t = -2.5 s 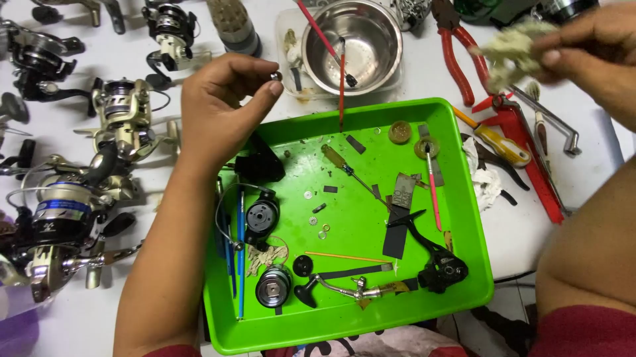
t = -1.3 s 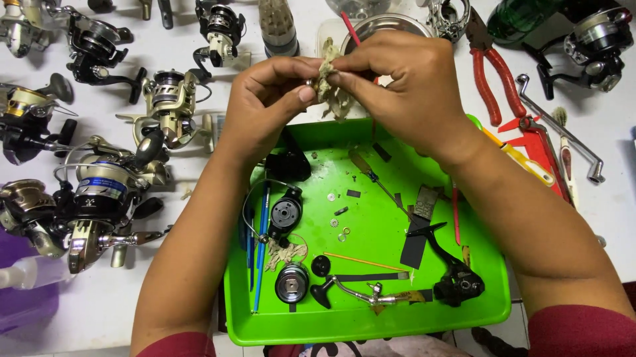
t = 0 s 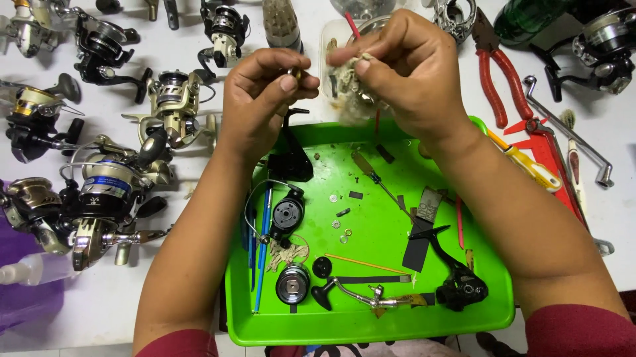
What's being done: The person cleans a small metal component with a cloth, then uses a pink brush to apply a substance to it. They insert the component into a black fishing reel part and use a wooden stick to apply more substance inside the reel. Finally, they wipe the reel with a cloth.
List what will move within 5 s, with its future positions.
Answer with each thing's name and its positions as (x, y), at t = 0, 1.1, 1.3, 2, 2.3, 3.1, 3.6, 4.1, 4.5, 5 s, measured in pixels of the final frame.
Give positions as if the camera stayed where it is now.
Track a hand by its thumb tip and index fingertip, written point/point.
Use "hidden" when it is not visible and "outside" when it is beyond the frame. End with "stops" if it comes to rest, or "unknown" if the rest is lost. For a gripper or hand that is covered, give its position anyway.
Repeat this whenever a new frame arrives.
small metal component: (295, 73) (321, 83) (323, 83) (325, 79) (329, 82) (333, 86) (336, 82) (334, 84) stops
dirty beige cloth: (353, 91) (342, 109) (335, 111) (341, 108) (336, 113) (341, 116) (340, 112) (337, 118) (341, 119) (335, 117)
left hand: (293, 82)/(295, 66) (320, 95)/(320, 75) (321, 94)/(321, 74) (324, 88)/(327, 72) (329, 89)/(329, 74) (333, 92)/(334, 80) (332, 84)/(333, 72) (330, 84)/(326, 57) (338, 92)/(340, 73) (332, 86)/(334, 72)
right hand: (352, 61)/(380, 61) (327, 95)/(326, 83) (330, 88)/(331, 79) (333, 83)/(332, 75) (333, 80)/(337, 76) (336, 87)/(341, 82) (339, 82)/(337, 80) (340, 82)/(340, 80) (348, 86)/(344, 84) (340, 84)/(335, 83)

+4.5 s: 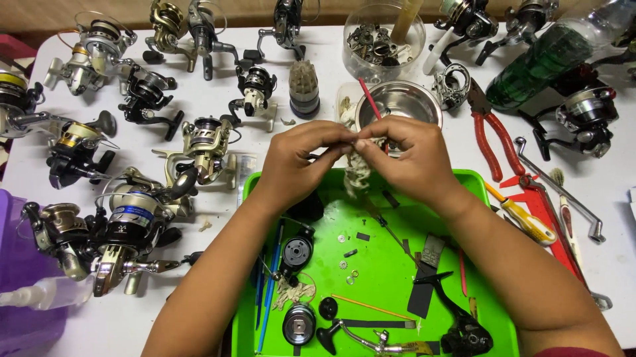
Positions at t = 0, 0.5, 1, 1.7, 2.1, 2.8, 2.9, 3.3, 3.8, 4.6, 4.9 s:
small metal component: (353, 142) (350, 141) (347, 139) (350, 137) (333, 127) (344, 138) stops
dirty beige cloth: (356, 169) (351, 167) (351, 165) (353, 173) (358, 162) (352, 166) (355, 164) (357, 155) (357, 164) (365, 173) (351, 163)
left hand: (355, 146)/(357, 131) (349, 141)/(352, 130) (344, 140)/(348, 129) (348, 142)/(352, 128) (329, 133)/(330, 115) (343, 146)/(339, 117) (346, 149)/(342, 121) (343, 145)/(339, 113) (345, 145)/(328, 92) (346, 147)/(342, 106) (345, 141)/(331, 92)

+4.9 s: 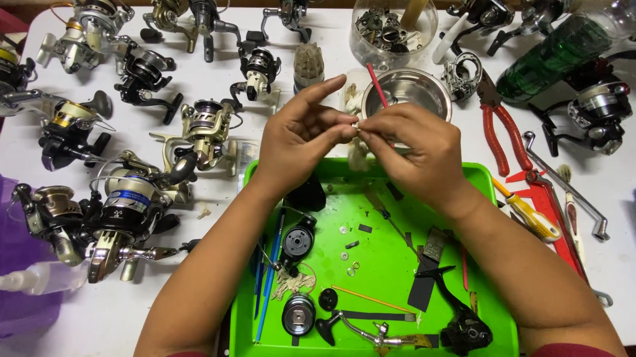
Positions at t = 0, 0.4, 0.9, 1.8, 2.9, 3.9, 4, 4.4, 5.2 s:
dirty beige cloth: (359, 152) (361, 155) (366, 156) (377, 153) (367, 154) (371, 165) (370, 168) (366, 162) (367, 154)
left hand: (353, 129)/(340, 76) (351, 131)/(352, 115) (356, 126)/(360, 116) (346, 124)/(355, 115) (354, 128)/(357, 106) (359, 135)/(366, 130) (363, 134)/(366, 123) (354, 128)/(358, 118) (342, 116)/(350, 102)
right hand: (361, 131)/(357, 124) (366, 128)/(361, 123) (367, 124)/(362, 122) (382, 115)/(380, 104) (367, 125)/(367, 122) (365, 128)/(363, 124) (367, 125)/(365, 117) (362, 129)/(363, 129) (367, 121)/(369, 112)

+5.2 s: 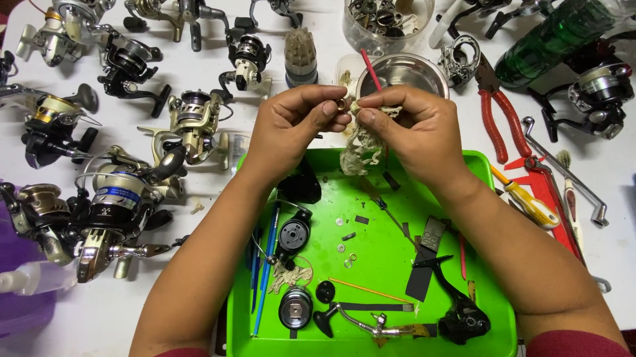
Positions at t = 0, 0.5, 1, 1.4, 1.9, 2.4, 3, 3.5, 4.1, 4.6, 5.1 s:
small metal component: (342, 104) (343, 111) (349, 115) (349, 114) (350, 114) (352, 109) stops
left hand: (335, 105)/(343, 90) (338, 112)/(345, 98) (342, 116)/(346, 103) (342, 116)/(332, 85) (346, 118)/(336, 81) (353, 117)/(353, 100) (347, 111)/(349, 103) (345, 109)/(349, 105) (343, 105)/(349, 105) (350, 111)/(350, 99) (345, 108)/(348, 110)
right hand: (361, 109)/(362, 100) (361, 113)/(359, 100) (356, 118)/(356, 109) (358, 119)/(357, 112) (359, 115)/(359, 107) stops

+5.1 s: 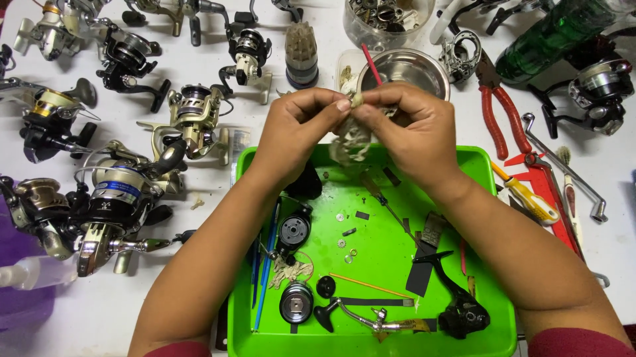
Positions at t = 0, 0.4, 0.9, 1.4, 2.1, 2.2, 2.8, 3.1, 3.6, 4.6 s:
small metal component: (353, 101) (353, 102) (352, 102) (349, 102) (343, 96) (343, 96) (320, 111) (320, 117) (372, 150) (429, 156)
dirty beige cloth: (353, 137) (361, 137) (356, 138) (358, 137) (369, 118) (390, 103) (588, 129) (553, 158) hidden hidden
left hand: (346, 102)/(350, 105) (353, 105)/(351, 90) (347, 103)/(351, 99) (348, 104)/(352, 107) (338, 96)/(346, 102) (336, 101)/(340, 108) (318, 109)/(321, 115) (318, 116)/(319, 123) (370, 151)/(369, 152) (356, 132)/(328, 169)
right hand: (357, 107)/(361, 98) (359, 102)/(359, 94) (356, 107)/(363, 98) (355, 103)/(356, 93) (379, 96)/(385, 84) (406, 78)/(413, 66) outside (563, 143)/(565, 136) (427, 150)/(428, 132) (418, 161)/(437, 157)

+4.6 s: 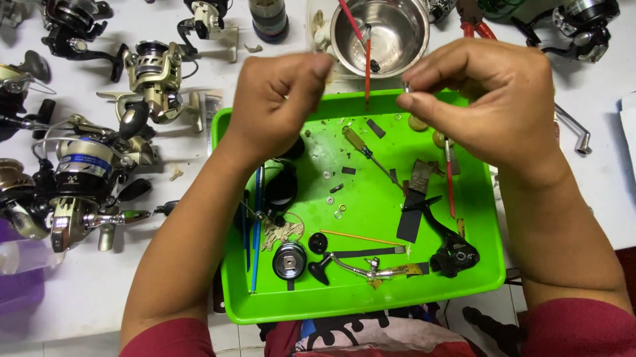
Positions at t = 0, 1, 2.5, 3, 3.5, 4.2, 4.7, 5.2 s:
small metal component: (407, 88) (390, 127) (355, 86) (359, 99) (358, 102) (355, 99) (352, 93) (357, 89)
pink brush with silver ferrule: (450, 180) (450, 180) (460, 182) (521, 102) (491, 118) (493, 117) (514, 110) (566, 65)
left hand: (325, 63)/(301, 112) (381, 144)/(393, 119) (356, 95)/(354, 81) (357, 108)/(354, 96) (356, 113)/(352, 99) (353, 107)/(350, 95) (349, 102)/(350, 89) (356, 98)/(356, 80)
right hand: (396, 95)/(415, 87) (392, 141)/(396, 119) (457, 178)/(445, 170) (496, 109)/(494, 112) (473, 124)/(470, 120) (474, 122)/(472, 121) (489, 122)/(486, 120) (522, 84)/(530, 70)

